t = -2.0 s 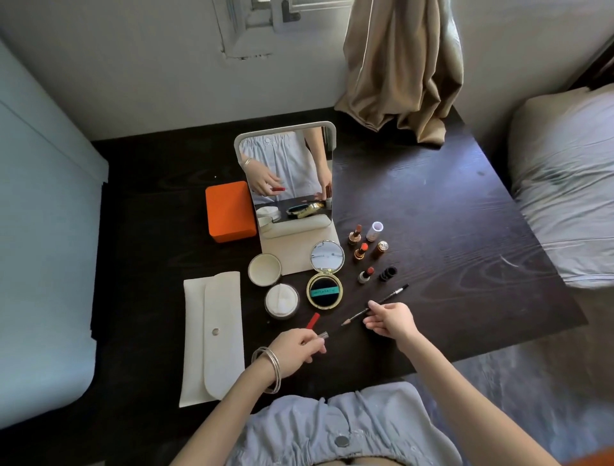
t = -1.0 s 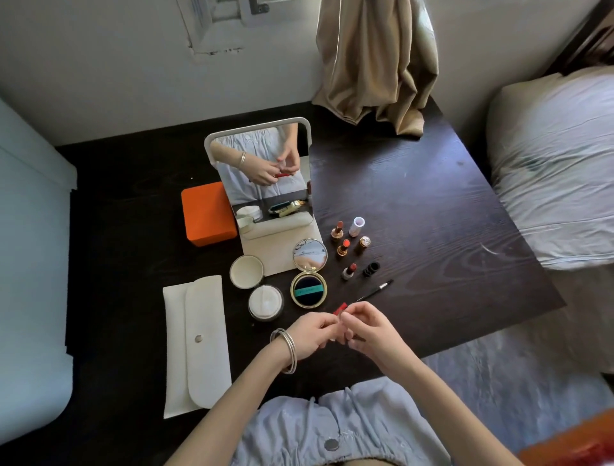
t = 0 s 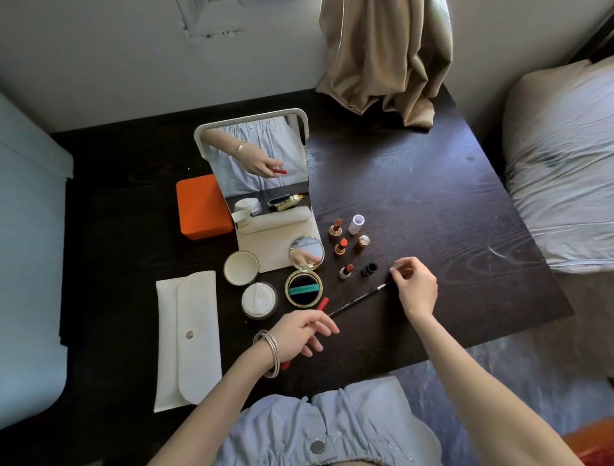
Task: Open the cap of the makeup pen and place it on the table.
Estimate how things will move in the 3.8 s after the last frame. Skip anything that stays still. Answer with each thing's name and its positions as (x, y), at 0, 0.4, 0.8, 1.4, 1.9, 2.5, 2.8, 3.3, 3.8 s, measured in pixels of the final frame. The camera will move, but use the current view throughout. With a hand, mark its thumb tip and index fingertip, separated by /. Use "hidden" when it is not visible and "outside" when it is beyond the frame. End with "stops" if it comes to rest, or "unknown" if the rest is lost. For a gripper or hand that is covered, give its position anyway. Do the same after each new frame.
red makeup pen: (305, 332) (307, 330) (307, 335) (326, 312) (272, 312) (355, 298) (349, 305) (340, 320) (364, 319)
red pen cap: (323, 303) (327, 302) (326, 303) (343, 300) (516, 262) (427, 261) (420, 263) stops
left hand: (317, 321)/(336, 330) (309, 327)/(317, 338) (310, 329)/(313, 337) (327, 311)/(332, 329) (278, 303)/(275, 322) (359, 292)/(362, 312) (355, 297)/(358, 317) (354, 305)/(369, 313) (362, 322)/(364, 317)
right hand: (395, 269)/(396, 266) (394, 268)/(393, 264) (404, 275)/(412, 270) (333, 300)/(327, 311) (531, 247)/(524, 257) (423, 266)/(425, 260) (415, 266)/(416, 261) (420, 267)/(436, 266) (361, 323)/(357, 324)

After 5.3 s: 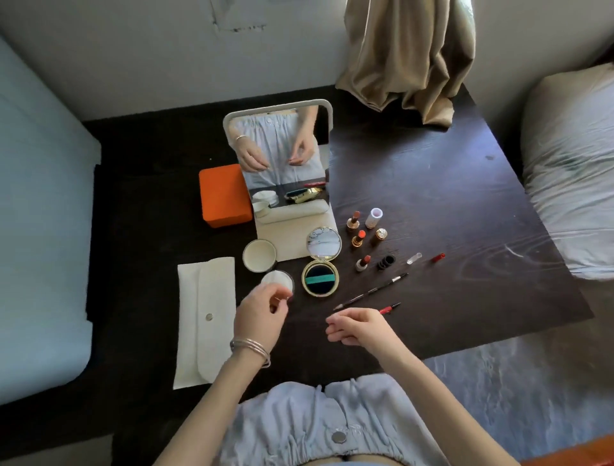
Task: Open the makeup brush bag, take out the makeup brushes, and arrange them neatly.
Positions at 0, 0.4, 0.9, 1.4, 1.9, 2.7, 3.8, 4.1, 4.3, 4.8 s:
cream makeup brush bag: (206, 322) (209, 321) (204, 327) (199, 353) (202, 385) (174, 389) (140, 358) (127, 359) (121, 357) (158, 336)
left hand: (283, 297)/(290, 290) (185, 328)/(175, 313) (200, 329)/(191, 326) (188, 353)/(187, 340) (207, 364)/(201, 363) (142, 417)/(178, 375) (111, 360)/(167, 323) (103, 357)/(160, 327) (92, 355)/(153, 325) (110, 329)/(124, 329)
right hand: (333, 316)/(326, 321) (227, 326)/(227, 315) (198, 327)/(218, 309) (205, 329)/(214, 334) (210, 358)/(231, 366) (212, 349)/(201, 346) (91, 393)/(95, 385) (119, 361)/(111, 369) (123, 355)/(116, 358) (149, 346)/(151, 349)

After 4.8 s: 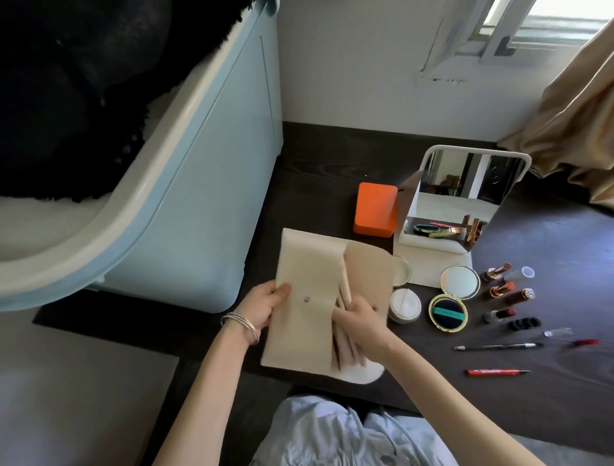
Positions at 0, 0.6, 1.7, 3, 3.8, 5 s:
bunch of pink makeup brushes: (346, 317) (395, 350) (389, 354) (333, 314) (315, 317) (301, 316)
left hand: (288, 283)/(297, 287) (304, 273)/(303, 275) (350, 342)/(357, 307) (288, 315)/(282, 316) (288, 311)/(280, 314) (285, 320)/(278, 316)
right hand: (319, 308)/(318, 312) (380, 356)/(382, 350) (373, 358)/(374, 353) (315, 325)/(319, 320) (297, 323)/(306, 319) (293, 323)/(300, 318)

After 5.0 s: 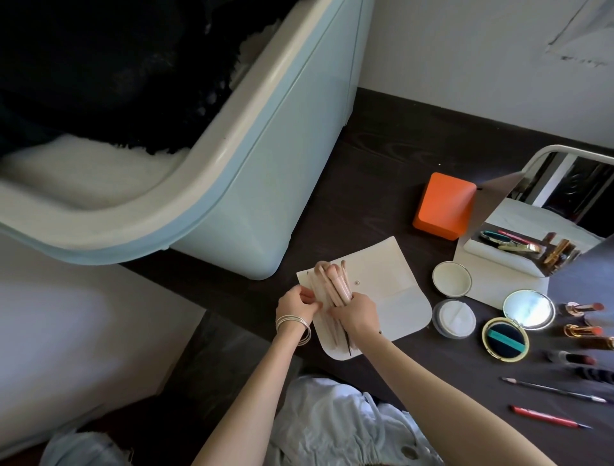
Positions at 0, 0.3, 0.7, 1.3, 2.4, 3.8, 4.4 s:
bunch of pink makeup brushes: (340, 304) (341, 303) (343, 304) (352, 303) (366, 303) (376, 302) (376, 304)
left hand: (322, 304)/(316, 298) (322, 303)/(312, 297) (324, 302)/(314, 298) (329, 303)/(313, 295) (334, 300)/(309, 289) (336, 302)/(309, 288) (349, 281)/(336, 283)
right hand: (330, 308)/(337, 305) (327, 307)/(339, 302) (333, 308)/(341, 303) (337, 302)/(347, 303) (348, 301)/(357, 301) (356, 298)/(371, 298) (358, 297)/(370, 298)

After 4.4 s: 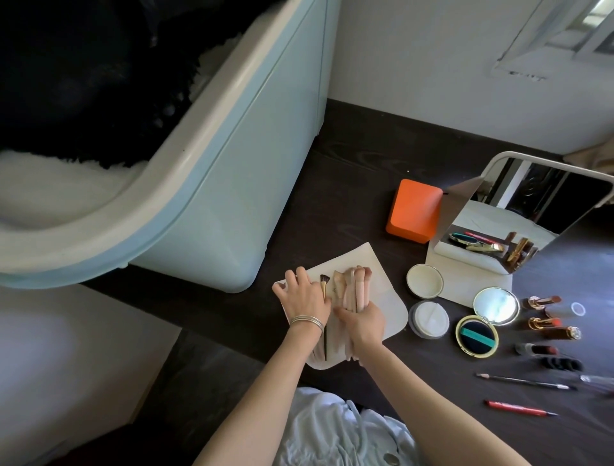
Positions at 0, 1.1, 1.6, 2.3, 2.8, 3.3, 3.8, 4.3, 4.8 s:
bunch of pink makeup brushes: (354, 310) (361, 307) (369, 310) (367, 314) (376, 299) (371, 305) (372, 302) (377, 298) (386, 299)
left hand: (326, 288)/(313, 292) (334, 284)/(328, 289) (355, 310)/(348, 301) (330, 294)/(337, 287) (350, 296)/(359, 286) (346, 296)/(347, 288) (346, 295)/(351, 283) (347, 304)/(356, 292) (355, 299)/(363, 286)
right hand: (336, 305)/(347, 304) (350, 294)/(349, 301) (347, 302)/(354, 304) (348, 308)/(356, 314) (357, 291)/(364, 295) (355, 296)/(361, 303) (355, 287)/(360, 294) (363, 290)/(370, 288) (373, 288)/(378, 289)

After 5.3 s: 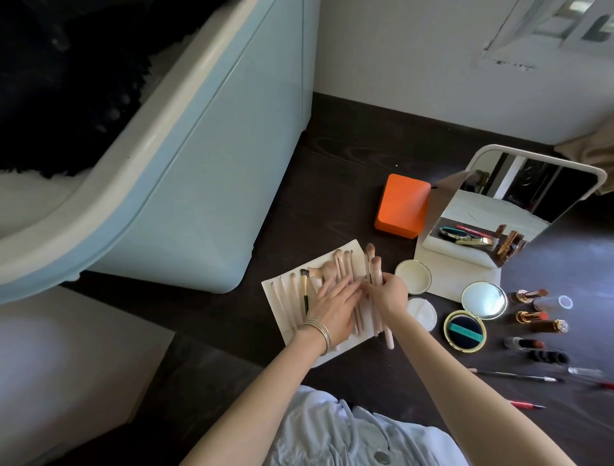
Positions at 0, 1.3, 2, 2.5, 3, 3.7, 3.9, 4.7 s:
bunch of pink makeup brushes: (378, 296) (371, 311) (335, 304) (318, 312) (308, 312) (321, 306) (332, 296) (329, 299)
left hand: (353, 303)/(364, 279) (371, 314)/(375, 312) (348, 310)/(348, 307) (329, 318)/(329, 316) (318, 316)/(319, 318) (331, 310)/(331, 307) (345, 298)/(343, 296) (324, 309)/(325, 302)
right hand: (362, 281)/(365, 285) (355, 288)/(348, 292) (388, 272)/(388, 273) (363, 271)/(368, 276) (366, 269)/(379, 271) (349, 283)/(352, 287) (339, 313)/(342, 310) (365, 300)/(370, 308)

